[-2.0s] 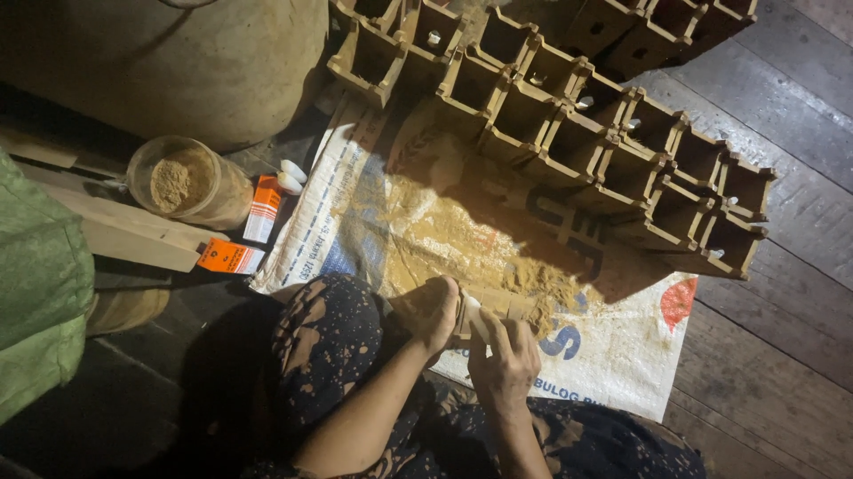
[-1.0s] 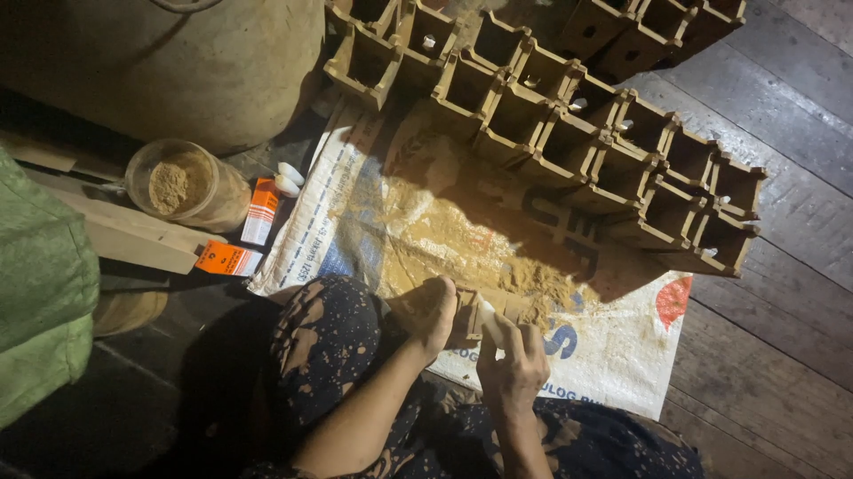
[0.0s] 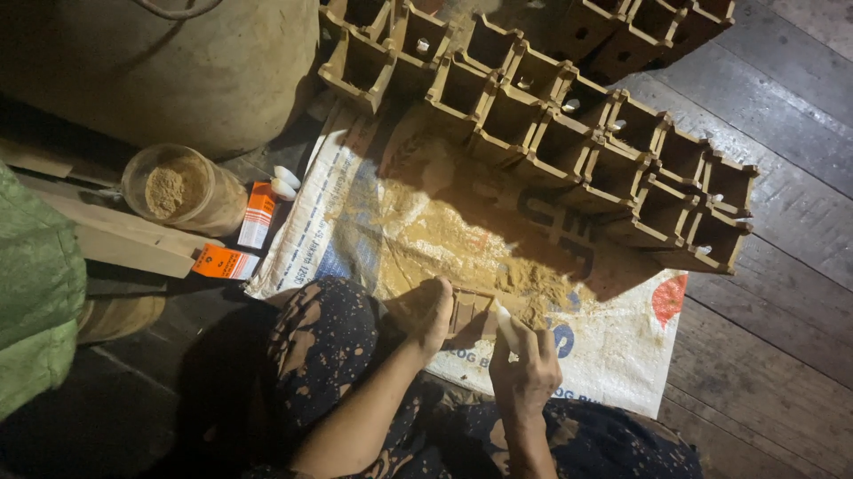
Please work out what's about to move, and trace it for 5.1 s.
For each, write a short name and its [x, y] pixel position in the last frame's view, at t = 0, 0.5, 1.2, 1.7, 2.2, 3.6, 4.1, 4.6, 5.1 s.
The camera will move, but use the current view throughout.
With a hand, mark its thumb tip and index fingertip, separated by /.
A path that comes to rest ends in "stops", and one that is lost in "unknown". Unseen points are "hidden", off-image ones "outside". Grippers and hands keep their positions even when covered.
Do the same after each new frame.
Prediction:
brown grooved hollow block: [472, 315] [474, 315] [476, 314] [481, 315] [474, 307] [471, 271] [431, 238] [454, 267] [470, 286]
small white scraper: [505, 323] [514, 327] [524, 329] [553, 332] [549, 333] [578, 335] [626, 330] [620, 317] [620, 317]
left hand: [440, 280]/[445, 307] [441, 277]/[439, 304] [443, 277]/[440, 306] [447, 279]/[444, 311] [472, 323]/[435, 282] [453, 304]/[446, 301] [437, 277]/[431, 269] [429, 247]/[452, 255] [428, 251]/[434, 245]
right hand: [505, 326]/[511, 322] [511, 328]/[520, 325] [526, 330]/[532, 329] [549, 332]/[562, 330] [541, 334]/[558, 328] [571, 341]/[593, 334] [603, 330]/[620, 337] [542, 317]/[560, 304] [486, 320]/[501, 311]

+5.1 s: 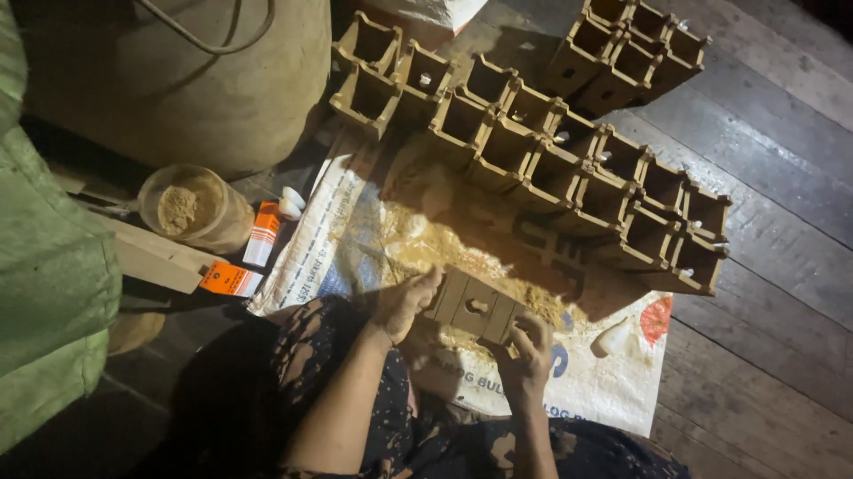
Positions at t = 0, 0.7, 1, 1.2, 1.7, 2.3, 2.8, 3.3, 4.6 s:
brown grooved hollow block: [475, 307] [479, 309] [482, 326] [480, 314] [415, 244] [420, 249] [455, 276] [473, 302] [478, 307]
left hand: [439, 272]/[439, 267] [455, 326]/[441, 299] [463, 341]/[438, 321] [464, 319]/[452, 308] [402, 242]/[387, 243] [394, 242]/[381, 244] [463, 297]/[437, 270] [455, 321]/[442, 300] [456, 328]/[450, 312]
right hand: [489, 341]/[503, 332] [499, 338]/[509, 337] [516, 327]/[506, 329] [526, 316]/[508, 318] [483, 314]/[510, 295] [449, 313]/[466, 281] [505, 314]/[517, 302] [524, 312]/[530, 306] [503, 321]/[518, 303]

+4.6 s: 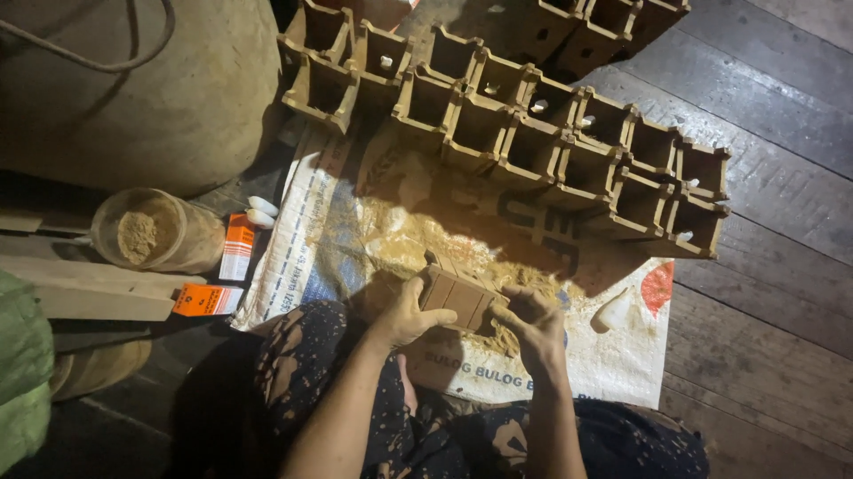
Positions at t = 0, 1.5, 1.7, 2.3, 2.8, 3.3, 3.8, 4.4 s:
right hand: [486, 310]/[501, 289] [512, 306]/[514, 300] [514, 308]/[517, 305] [490, 305]/[494, 297] [497, 293]/[501, 285] [517, 304]/[520, 306] [485, 296]/[494, 293] [513, 308]/[518, 307]

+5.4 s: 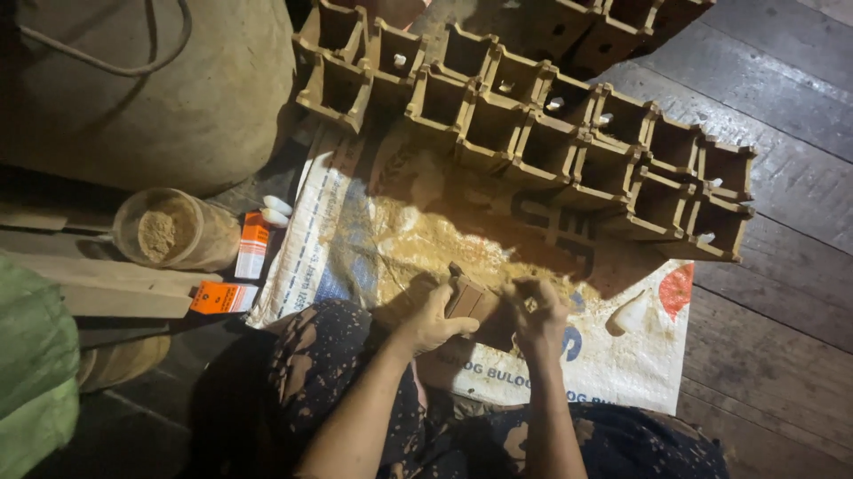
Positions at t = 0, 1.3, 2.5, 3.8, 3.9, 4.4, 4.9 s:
right hand: [505, 291]/[513, 286] [487, 287]/[495, 281] [476, 287]/[494, 267] [508, 295]/[514, 289] [485, 296]/[491, 289] [486, 282]/[495, 277] [532, 273]/[531, 275]

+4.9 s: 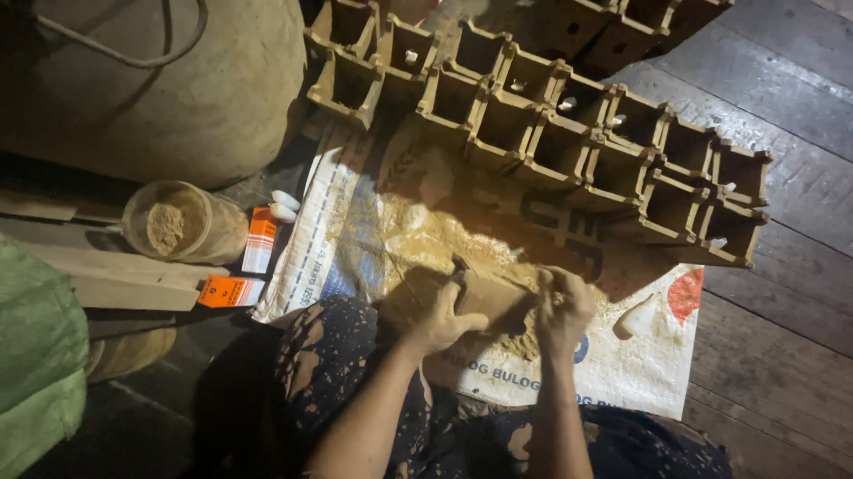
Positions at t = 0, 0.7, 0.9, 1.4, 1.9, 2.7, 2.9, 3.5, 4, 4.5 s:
left hand: [477, 328]/[473, 308] [480, 329]/[471, 310] [481, 327]/[472, 308] [475, 324]/[466, 305] [468, 327]/[465, 304] [474, 323]/[467, 301] [471, 318]/[473, 284] [477, 330]/[465, 313] stops
right hand: [540, 274]/[539, 277] [513, 296]/[523, 296] [519, 286]/[528, 287] [546, 309]/[542, 303] [547, 299]/[548, 302] [465, 315]/[475, 279] [460, 316]/[468, 280] [495, 296]/[511, 284] [513, 289]/[518, 271] [508, 273]/[514, 264]

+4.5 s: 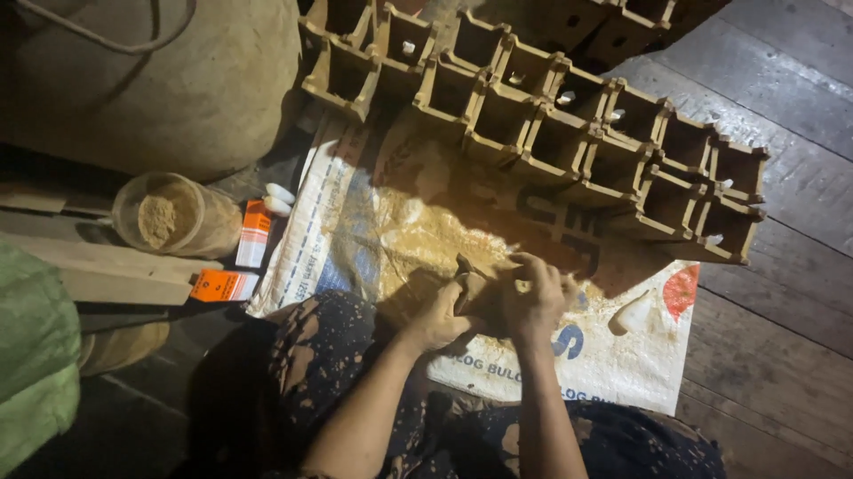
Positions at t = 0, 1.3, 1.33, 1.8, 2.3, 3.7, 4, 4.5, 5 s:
brown grooved hollow block: [486, 299] [480, 295] [480, 295] [479, 296] [480, 296] [487, 302] [430, 241] [405, 233] [419, 238]
left hand: [466, 323]/[465, 309] [478, 313]/[469, 278] [478, 314]/[469, 279] [482, 320]/[472, 287] [486, 330]/[473, 298] [472, 323]/[462, 308] [445, 265]/[424, 254] [380, 240]/[361, 233] [398, 239]/[391, 229]
right hand: [506, 269]/[512, 260] [460, 303]/[468, 275] [460, 303]/[468, 273] [462, 306]/[465, 279] [462, 312]/[468, 277] [518, 295]/[535, 276] [520, 298]/[526, 283] [394, 281]/[414, 253] [414, 340]/[418, 300]

